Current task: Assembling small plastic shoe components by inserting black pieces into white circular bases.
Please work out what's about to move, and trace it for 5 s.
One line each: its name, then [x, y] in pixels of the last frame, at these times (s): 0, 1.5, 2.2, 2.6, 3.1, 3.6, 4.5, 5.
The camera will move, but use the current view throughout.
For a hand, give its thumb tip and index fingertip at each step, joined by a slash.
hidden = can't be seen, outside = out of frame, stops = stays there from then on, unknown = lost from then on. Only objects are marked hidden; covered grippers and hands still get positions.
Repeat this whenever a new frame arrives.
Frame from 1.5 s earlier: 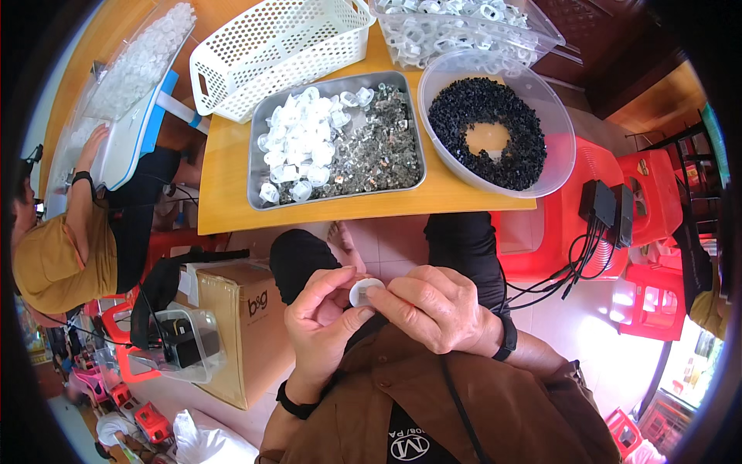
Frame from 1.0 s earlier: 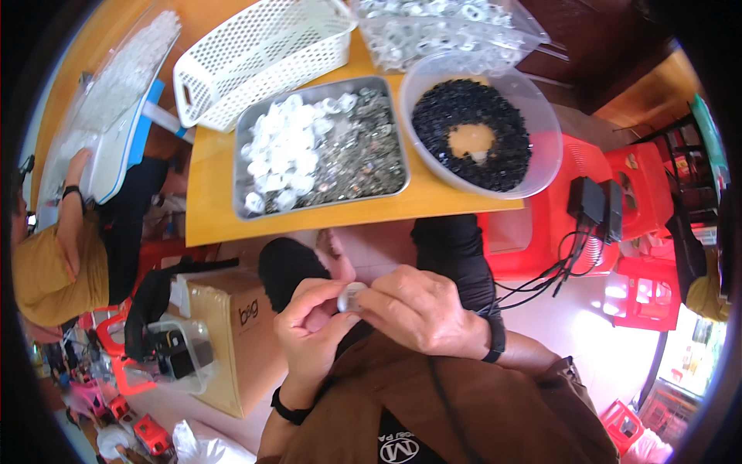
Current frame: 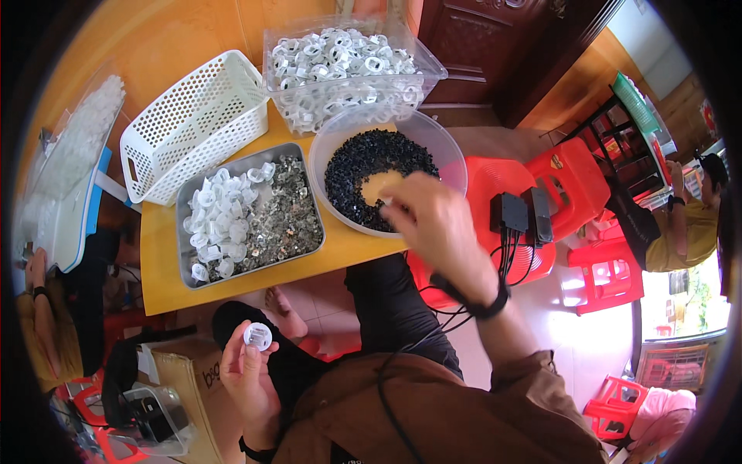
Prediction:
white circular plastic base: [257, 336] [318, 348] [310, 346] [305, 346] [303, 339] [303, 338] [306, 347] [309, 349]
left hand: [253, 345]/[244, 321] [310, 349]/[314, 333] [313, 352]/[313, 337] [307, 351]/[302, 341] [310, 348]/[303, 339] [310, 351]/[301, 338] [315, 362]/[295, 330] [321, 363]/[301, 334]
right hand: [390, 210]/[388, 196] [325, 336]/[307, 326] [331, 351]/[308, 348] [321, 341]/[308, 330] [322, 343]/[315, 335] [320, 340]/[317, 335] stops

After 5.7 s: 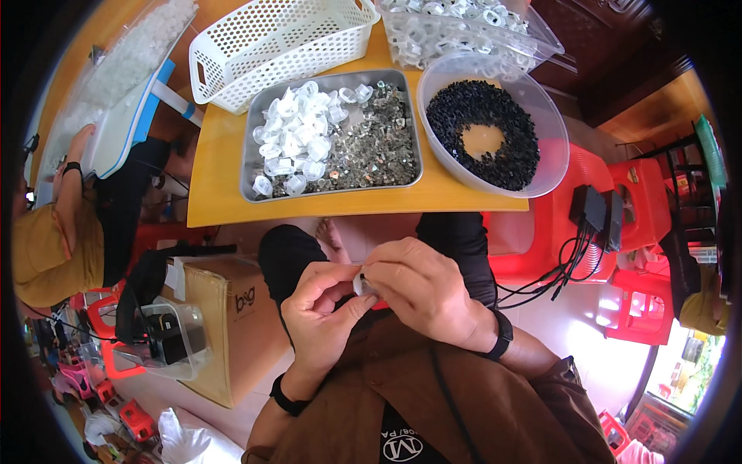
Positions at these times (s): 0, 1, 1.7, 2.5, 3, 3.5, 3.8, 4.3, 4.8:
white circular plastic base: [364, 284] [380, 279] [380, 278] [383, 276] [387, 276] [385, 278] stops
left hand: [373, 299]/[357, 266] [369, 288]/[363, 270] [373, 286]/[368, 273] [381, 289]/[364, 276] [377, 292]/[366, 280] [384, 296]/[369, 278] [386, 296]/[368, 275] [382, 293]/[364, 281] [379, 293]/[360, 284]
right hand: [379, 282]/[373, 266] [387, 285]/[388, 269] [390, 284]/[385, 276] [387, 278]/[393, 266] stops

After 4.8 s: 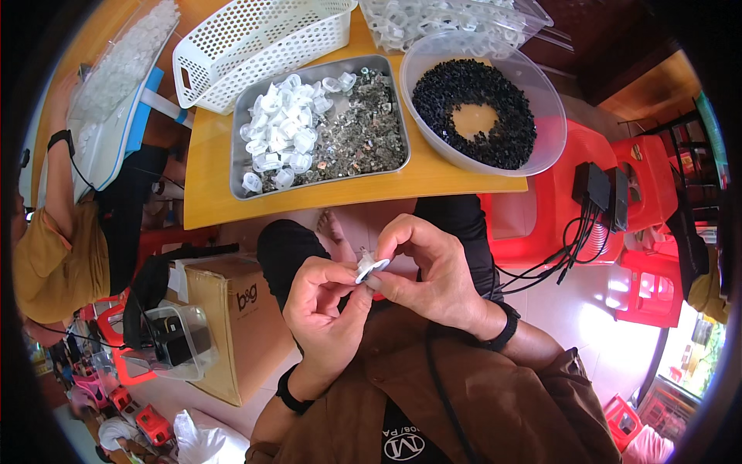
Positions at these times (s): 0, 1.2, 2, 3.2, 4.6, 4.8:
left hand: [371, 284]/[350, 275] [360, 282]/[345, 270] [373, 287]/[370, 274] [362, 282]/[358, 271] [366, 283]/[364, 256] [365, 281]/[365, 259]
right hand: [370, 278]/[381, 257] [374, 270]/[377, 247] [390, 275]/[388, 264] [377, 277]/[382, 264] [372, 272]/[381, 253] [373, 271]/[384, 254]

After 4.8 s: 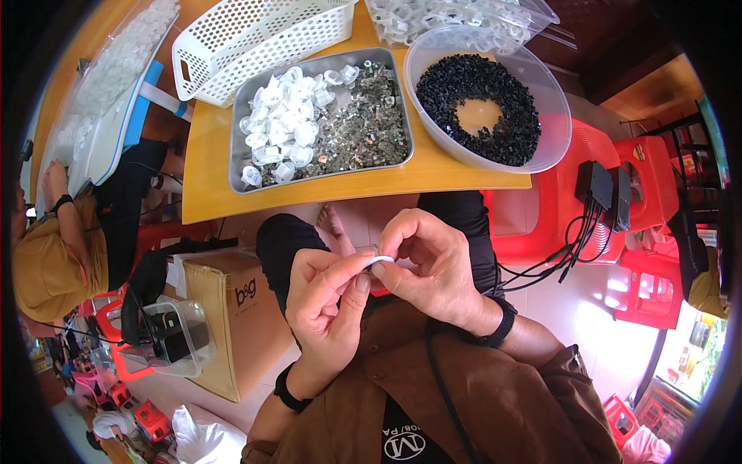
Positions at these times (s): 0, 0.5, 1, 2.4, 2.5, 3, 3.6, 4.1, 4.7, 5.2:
white circular plastic base: [377, 262] [371, 262] [365, 270] [349, 269] [344, 272] [358, 269] [355, 269] [354, 272] [341, 273] outside
small black plastic insert: hidden [369, 260] hidden [347, 267] [342, 268] hidden hidden hidden hidden hidden
left hand: [367, 278]/[367, 255] [338, 261]/[321, 213] [354, 282]/[360, 244] [332, 274]/[339, 251] [332, 274]/[333, 252] [349, 280]/[343, 265] [353, 278]/[350, 269] [352, 282]/[341, 251] [342, 281]/[332, 252] [350, 287]/[252, 233]
right hand: [375, 268]/[387, 250] [378, 258]/[388, 242] [370, 274]/[373, 257] [365, 273]/[364, 256] [363, 280]/[362, 262] [365, 274]/[366, 257] [373, 271]/[364, 261] [379, 273]/[372, 268] [365, 284]/[357, 272] [473, 9]/outside

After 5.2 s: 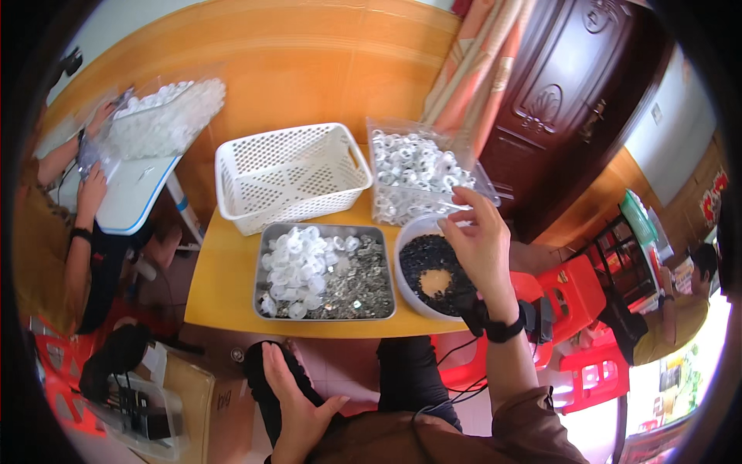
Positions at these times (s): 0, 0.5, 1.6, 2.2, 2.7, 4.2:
white circular plastic base: hidden hidden [367, 332] [356, 378] [359, 382] [368, 391]
left hand: [349, 397]/[273, 349] [347, 400]/[269, 352] [335, 384]/[311, 356] [350, 382]/[344, 370] [347, 387]/[346, 377] [365, 405]/[362, 376]
right hand: [450, 221]/[457, 194] [328, 289]/[322, 279] [376, 333]/[367, 327] [369, 387]/[358, 367] [360, 396]/[356, 368] [364, 402]/[376, 373]

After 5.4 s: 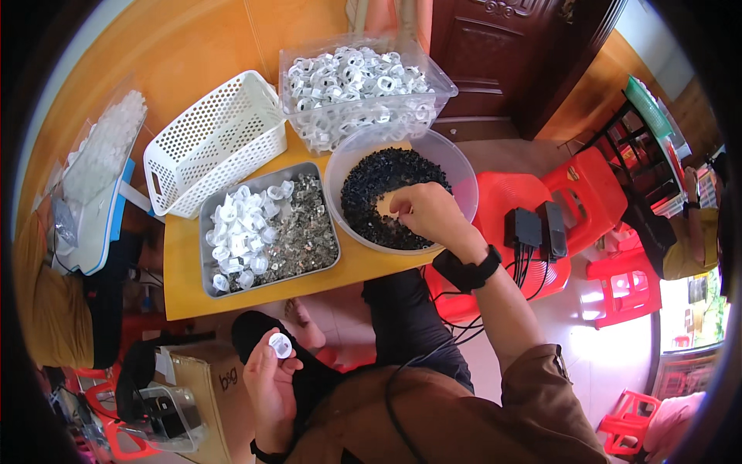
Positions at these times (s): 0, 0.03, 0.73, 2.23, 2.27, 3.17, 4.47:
white circular plastic base: [279, 346] [281, 345] [278, 344] [277, 350] [277, 349] [314, 345] [300, 352]
left hand: [262, 345]/[275, 330] [265, 345]/[275, 329] [271, 348]/[268, 324] [263, 350]/[265, 329] [263, 349]/[264, 329] [297, 348]/[306, 321] [283, 354]/[292, 328]
right hand: [405, 215]/[396, 210] [406, 215]/[397, 209] [407, 207]/[406, 202] [411, 208]/[404, 205] [412, 206]/[405, 203] [335, 345]/[332, 330] [414, 225]/[408, 216]

